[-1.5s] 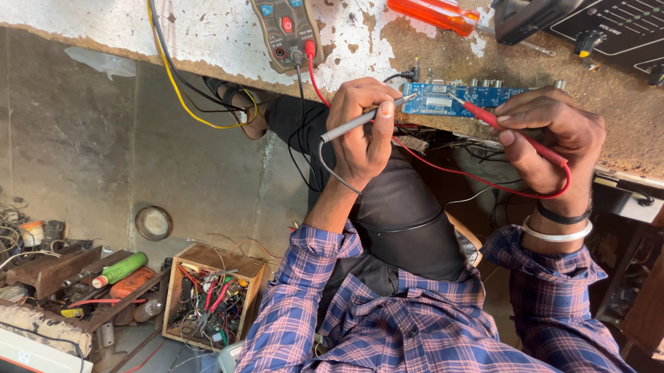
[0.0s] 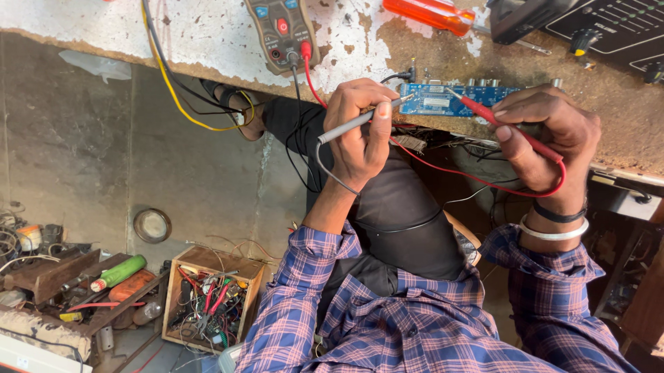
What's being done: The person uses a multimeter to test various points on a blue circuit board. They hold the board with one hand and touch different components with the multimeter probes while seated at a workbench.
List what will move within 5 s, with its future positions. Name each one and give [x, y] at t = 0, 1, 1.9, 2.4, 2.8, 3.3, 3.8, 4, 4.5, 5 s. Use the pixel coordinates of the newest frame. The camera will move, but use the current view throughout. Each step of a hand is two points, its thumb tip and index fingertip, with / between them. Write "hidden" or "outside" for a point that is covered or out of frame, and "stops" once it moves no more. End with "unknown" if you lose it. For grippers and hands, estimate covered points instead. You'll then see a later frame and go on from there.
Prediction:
red multimeter probe: [508, 127] [528, 130] [514, 126] [510, 124] [511, 125] [505, 138] [524, 134] [501, 137] [490, 130] [487, 128]
right hand: [497, 126]/[505, 118] [522, 118]/[525, 118] [507, 121]/[512, 118] [503, 116]/[510, 123] [504, 119]/[510, 123] [492, 138]/[499, 128] [505, 138]/[525, 124] [493, 148]/[501, 130] [479, 143]/[488, 126] [478, 139]/[486, 124]

